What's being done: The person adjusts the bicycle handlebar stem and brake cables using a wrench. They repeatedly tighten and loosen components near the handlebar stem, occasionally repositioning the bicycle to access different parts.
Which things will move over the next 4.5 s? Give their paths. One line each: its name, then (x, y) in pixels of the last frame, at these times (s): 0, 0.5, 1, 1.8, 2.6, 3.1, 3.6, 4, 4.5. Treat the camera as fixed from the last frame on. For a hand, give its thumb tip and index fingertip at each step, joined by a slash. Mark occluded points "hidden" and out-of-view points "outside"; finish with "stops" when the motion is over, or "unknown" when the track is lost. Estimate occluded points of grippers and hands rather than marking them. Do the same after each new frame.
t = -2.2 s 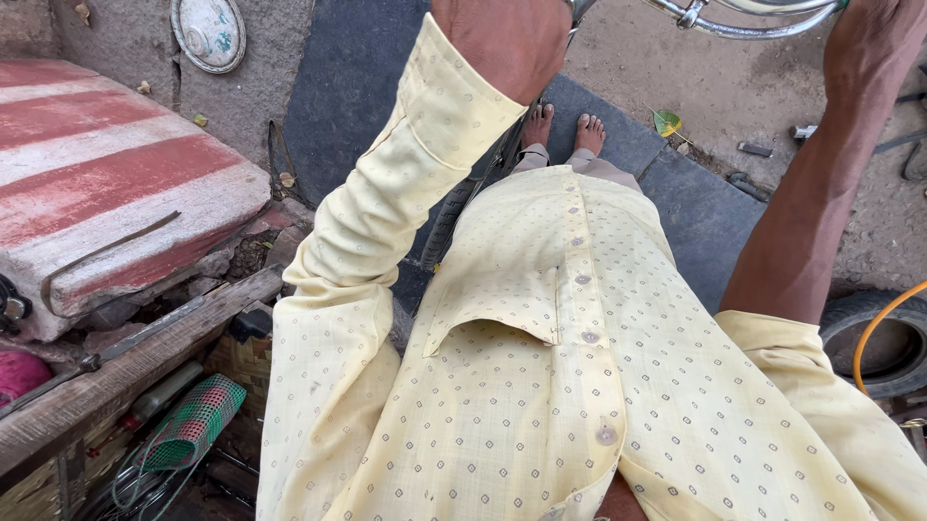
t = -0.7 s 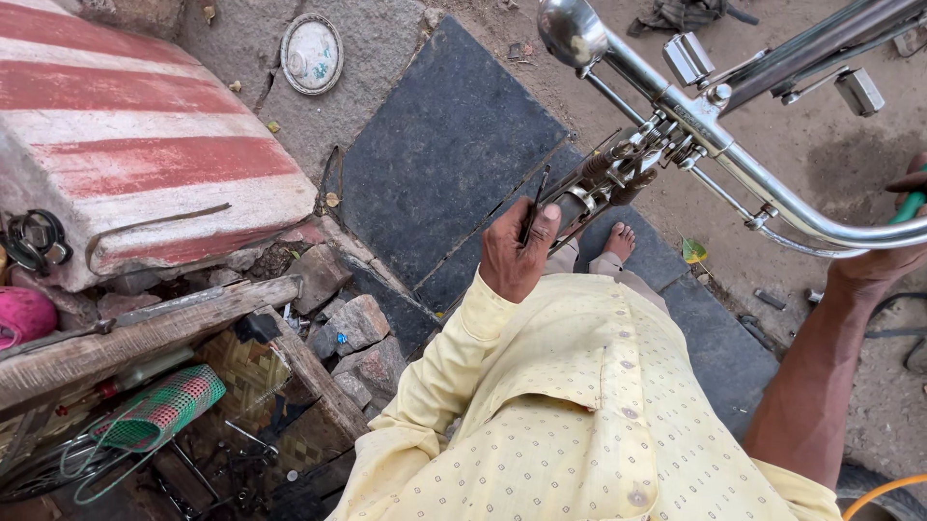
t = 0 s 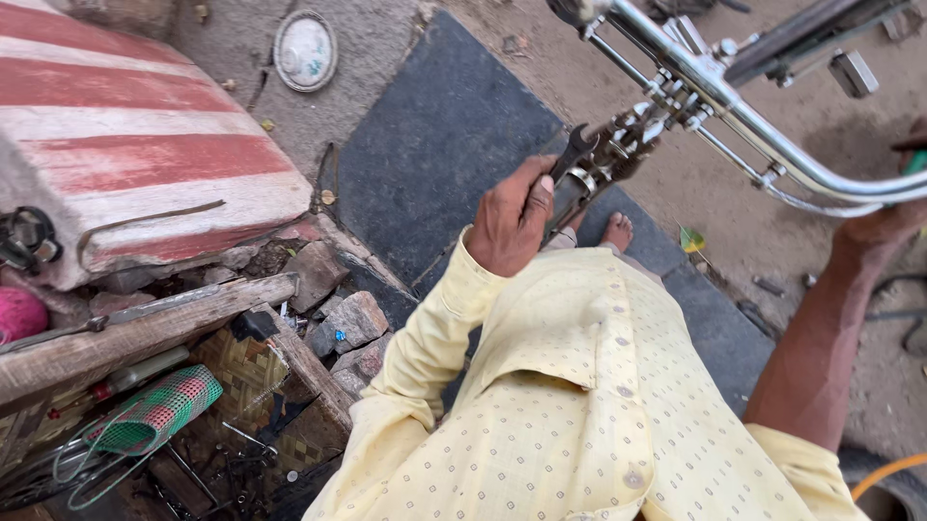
bicycle with chrome handlebar: (692, 80) (644, 102) (613, 104) (616, 98) (637, 98) (664, 71) (679, 67) (693, 63) (687, 63)
dark open-ended wrench: (562, 164) hidden hidden (578, 108) (594, 135) (594, 125) (604, 108) (614, 88) (536, 163)
left hand: (550, 171)/(560, 157) (606, 105)/(606, 89) unknown
right hand: (911, 174)/(889, 154) (848, 180)/(850, 145) (806, 178)/(844, 149) (788, 170)/(814, 155) (871, 190)/(843, 154) (839, 177)/(845, 150) unknown

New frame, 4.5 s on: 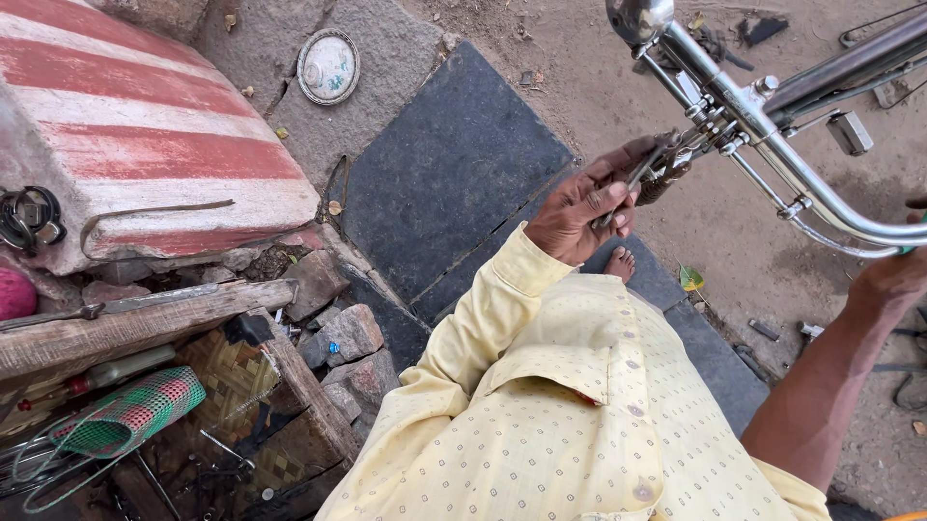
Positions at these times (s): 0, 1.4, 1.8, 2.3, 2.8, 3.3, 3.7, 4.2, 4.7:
bicycle with chrome handlebar: (739, 110) (694, 107) (700, 110) (680, 118) (663, 131) (658, 129) (665, 104) (685, 106) (672, 118)
dark open-ended wrench: (634, 179) (607, 137) (618, 127) (615, 134) (614, 149) (617, 149) (617, 130) (628, 109) (629, 114)
left hand: (620, 195)/(644, 152) (594, 153)/(609, 124) (611, 141)/(623, 110) (618, 151)/(621, 125) (623, 152)/(616, 141) (620, 159)/(611, 150) (618, 145)/(616, 129) (613, 133)/(613, 106) (622, 137)/(612, 130)
right hand: outside/(899, 228) (873, 211)/(850, 185) (868, 213)/(847, 183) (852, 214)/(836, 186) (852, 222)/(830, 209) (848, 231)/(825, 220) (853, 206)/(834, 190) (875, 189)/(855, 174) (862, 196)/(843, 181)

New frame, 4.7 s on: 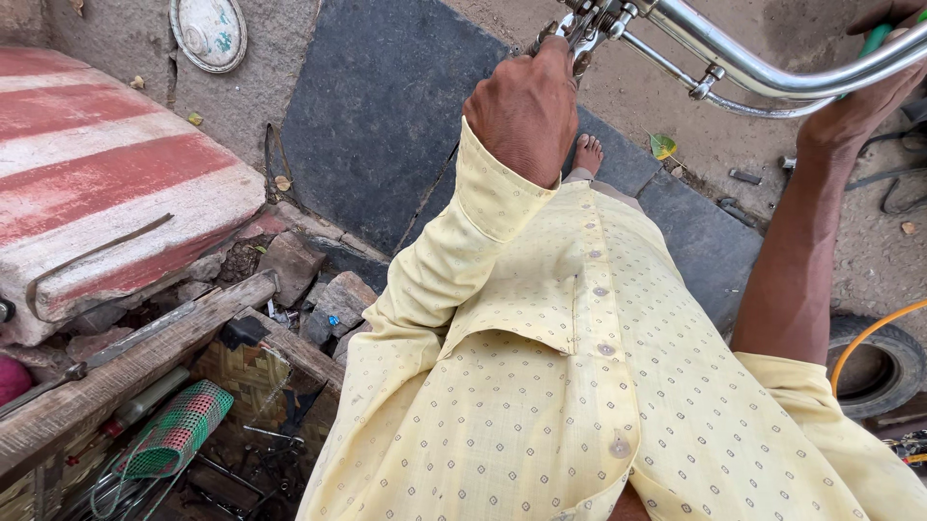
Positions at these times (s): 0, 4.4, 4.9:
dark open-ended wrench: (568, 41) hidden (533, 46)
left hand: (567, 73)/(552, 66) (520, 74)/(516, 50) (536, 83)/(528, 59)

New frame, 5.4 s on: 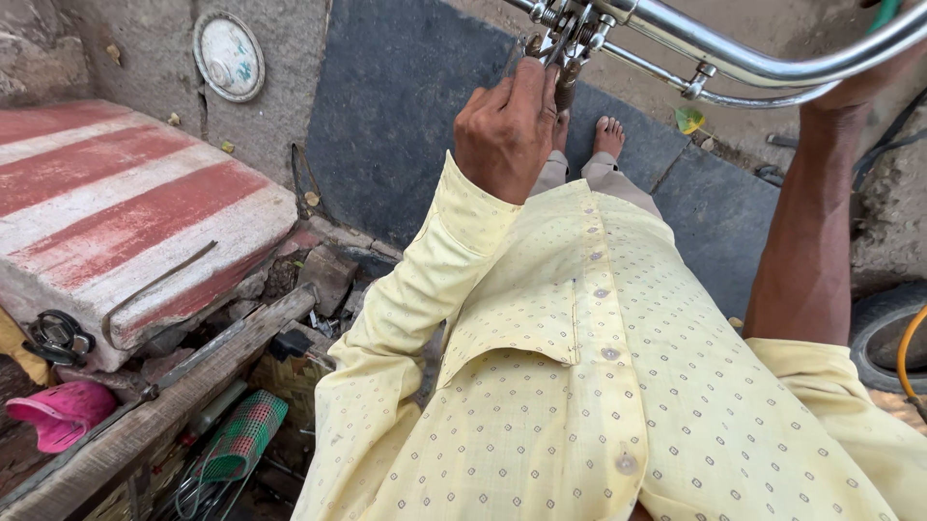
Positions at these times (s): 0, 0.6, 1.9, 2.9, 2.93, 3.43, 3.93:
bicycle with chrome handlebar: (601, 7) outside (598, 30) (612, 31) (611, 29) (619, 6) (584, 66)
dark open-ended wrench: (550, 58) (542, 50) (522, 72) (527, 74) (526, 72) (543, 63) (562, 156)
left hand: (555, 82)/(541, 80) (547, 70)/(528, 78) (520, 102)/(512, 84) (532, 86)/(551, 110) (532, 86)/(551, 109) (537, 86)/(551, 106) (551, 169)/(561, 167)
right hand: (889, 20)/outside outside outside (889, 14)/(872, 19) (889, 13)/(872, 17) (900, 3)/(878, 7) outside

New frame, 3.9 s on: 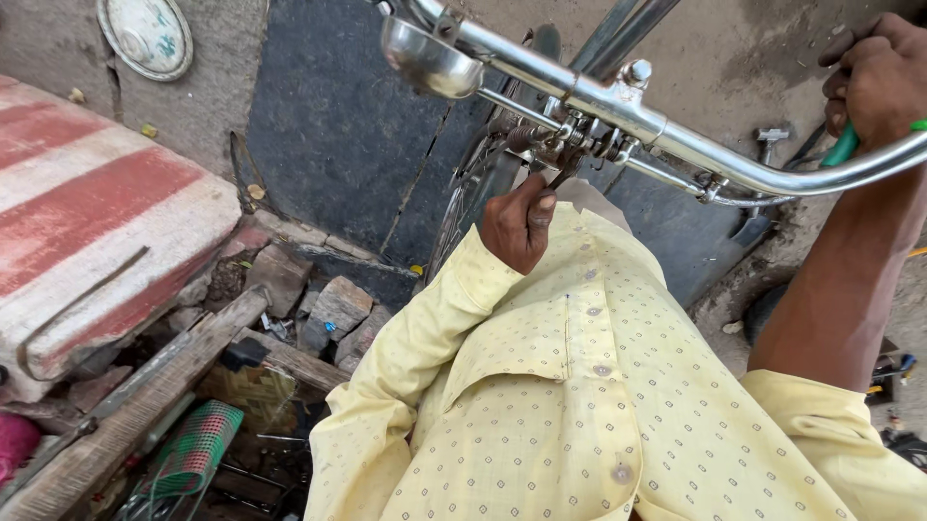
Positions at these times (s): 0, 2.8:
bicycle with chrome handlebar: (608, 109) (426, 147)
dark open-ended wrench: (553, 182) (452, 218)
left hand: (545, 196)/(548, 190) (450, 228)/(451, 219)
right hand: (863, 70)/(843, 69) (600, 45)/outside

